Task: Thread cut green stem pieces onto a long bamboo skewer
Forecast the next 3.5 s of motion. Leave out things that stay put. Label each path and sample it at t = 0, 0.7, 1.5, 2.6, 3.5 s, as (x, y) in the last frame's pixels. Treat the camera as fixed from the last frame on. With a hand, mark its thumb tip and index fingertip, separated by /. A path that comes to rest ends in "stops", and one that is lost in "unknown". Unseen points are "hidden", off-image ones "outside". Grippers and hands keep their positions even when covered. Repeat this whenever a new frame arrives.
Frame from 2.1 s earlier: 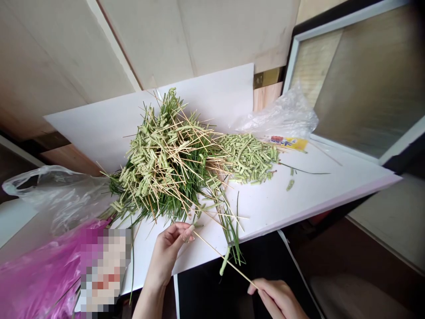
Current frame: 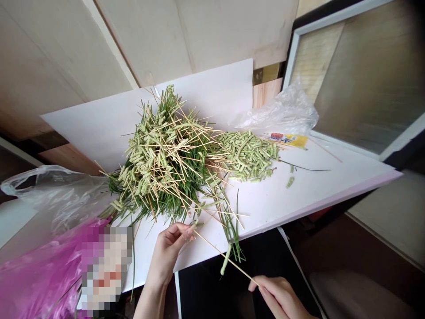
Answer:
thin cut green stem piece: (195, 225) (196, 225) (224, 244) (216, 247) (217, 246)
left hand: (194, 229)/(193, 232) (195, 228)/(195, 232) (224, 242)/(220, 248) (190, 225)/(192, 225) (195, 227)/(195, 235)

